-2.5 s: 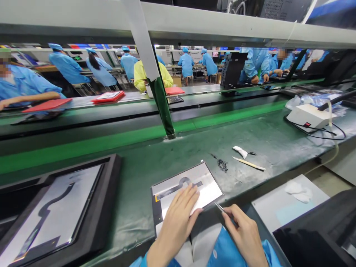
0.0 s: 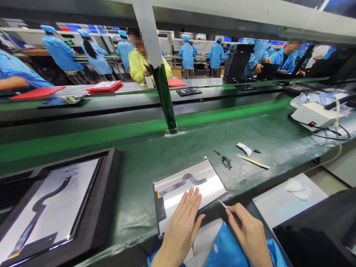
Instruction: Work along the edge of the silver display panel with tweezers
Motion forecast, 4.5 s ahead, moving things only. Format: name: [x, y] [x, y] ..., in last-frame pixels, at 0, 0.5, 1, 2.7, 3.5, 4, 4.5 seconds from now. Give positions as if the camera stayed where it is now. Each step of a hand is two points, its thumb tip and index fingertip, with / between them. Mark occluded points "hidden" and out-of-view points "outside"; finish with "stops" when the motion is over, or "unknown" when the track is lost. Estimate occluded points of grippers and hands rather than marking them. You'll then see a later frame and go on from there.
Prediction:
metal tweezers: [225, 206] [224, 207] [222, 211] outside [212, 211] [215, 209] [215, 208]
right hand: [229, 211]/[225, 216] [224, 207]/[229, 216] [223, 211]/[228, 221] outside [215, 213]/[216, 221] [218, 210]/[219, 218] [217, 213]/[214, 217]

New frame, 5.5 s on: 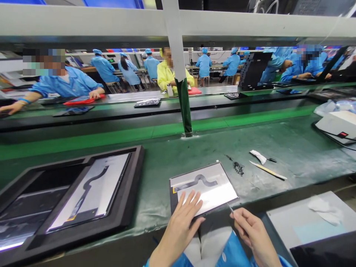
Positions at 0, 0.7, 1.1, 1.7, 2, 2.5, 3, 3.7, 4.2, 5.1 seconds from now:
metal tweezers: [232, 210] [249, 205] [258, 199] [221, 213] [221, 213] [219, 214] [221, 215] [221, 213] [222, 212] [231, 209]
left hand: [200, 215]/[204, 201] [200, 216]/[205, 202] [204, 215]/[207, 204] [211, 202]/[214, 208] [210, 199]/[213, 205] [214, 195]/[216, 201] [220, 198]/[221, 204] [217, 195]/[219, 198] [202, 215]/[207, 199] [202, 214]/[208, 199]
right hand: [233, 211]/[230, 219] [251, 203]/[247, 213] [261, 202]/[258, 211] [222, 215]/[222, 224] [224, 212]/[224, 224] [221, 217]/[223, 228] [222, 215]/[224, 228] [225, 213]/[223, 224] [224, 211]/[220, 221] [232, 206]/[229, 216]

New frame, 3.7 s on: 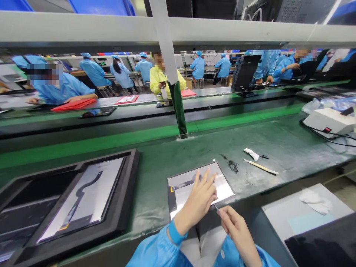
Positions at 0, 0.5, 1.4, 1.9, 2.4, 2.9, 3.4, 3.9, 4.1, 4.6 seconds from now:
metal tweezers: [217, 210] [218, 210] [227, 206] [235, 200] [241, 197] [228, 205] [218, 208] [214, 216] [214, 213] [212, 213]
left hand: [213, 194]/[215, 196] [199, 213]/[204, 198] [199, 213]/[205, 197] [199, 212]/[204, 198] [199, 212]/[204, 198] [206, 208]/[209, 207] [203, 204]/[206, 210] [203, 203]/[205, 209] [203, 204]/[205, 209] [199, 204]/[203, 210]
right hand: [221, 210]/[219, 221] [220, 208]/[217, 219] [227, 202]/[225, 213] [235, 197]/[233, 207] [242, 195]/[240, 205] [231, 205]/[227, 215] [218, 212]/[218, 223] [218, 222]/[216, 226] [217, 218]/[214, 221] [215, 213]/[213, 225]

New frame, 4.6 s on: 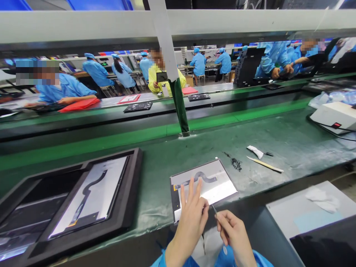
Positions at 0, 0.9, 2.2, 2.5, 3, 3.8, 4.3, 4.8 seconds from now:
metal tweezers: [215, 211] [218, 212] [217, 211] [218, 211] [219, 210] [229, 205] [244, 196] [266, 182]
left hand: [202, 203]/[206, 208] [214, 197]/[218, 203] [208, 211]/[209, 194] stops
right hand: [218, 212]/[216, 223] [220, 211]/[219, 223] [219, 210]/[215, 220] [220, 211]/[215, 221] [221, 211]/[216, 221] [231, 204]/[225, 214] [246, 194]/[241, 202] [267, 182]/[264, 189]

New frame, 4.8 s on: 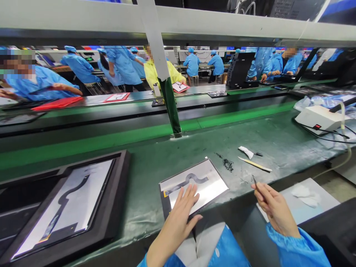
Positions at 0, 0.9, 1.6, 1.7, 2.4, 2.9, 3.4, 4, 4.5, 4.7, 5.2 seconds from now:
metal tweezers: [255, 182] [218, 207] [217, 208] [217, 209] [217, 210] [219, 209] [217, 210] [218, 209] [226, 201] [238, 192] [240, 186]
right hand: [256, 182]/[254, 189] [218, 212]/[217, 215] [221, 214]/[217, 218] [221, 214]/[217, 219] [219, 211]/[219, 222] [219, 210]/[221, 221] [221, 215]/[217, 219] [220, 210]/[220, 222] [229, 203]/[228, 214] [240, 192]/[239, 202] [243, 187]/[241, 194]

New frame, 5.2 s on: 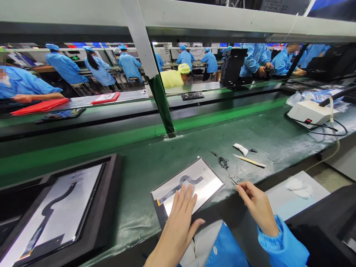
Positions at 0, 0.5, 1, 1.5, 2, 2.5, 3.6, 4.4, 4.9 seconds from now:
silver display panel with flex cable: [187, 192] [187, 192] [187, 192] [187, 193] [190, 199] stops
metal tweezers: [235, 183] [242, 175] [245, 182] [232, 204] [221, 216] stops
left hand: [200, 214]/[199, 192] [235, 168]/[228, 171] [229, 156]/[227, 150] [200, 219]/[203, 196] [192, 222]/[205, 208] stops
right hand: [237, 185]/[237, 191] [241, 175]/[240, 178] [249, 186]/[248, 191] [233, 209]/[229, 206] [225, 224]/[221, 222] [225, 225]/[220, 224] [222, 214]/[227, 231] [227, 223]/[221, 226] [226, 223]/[221, 227]

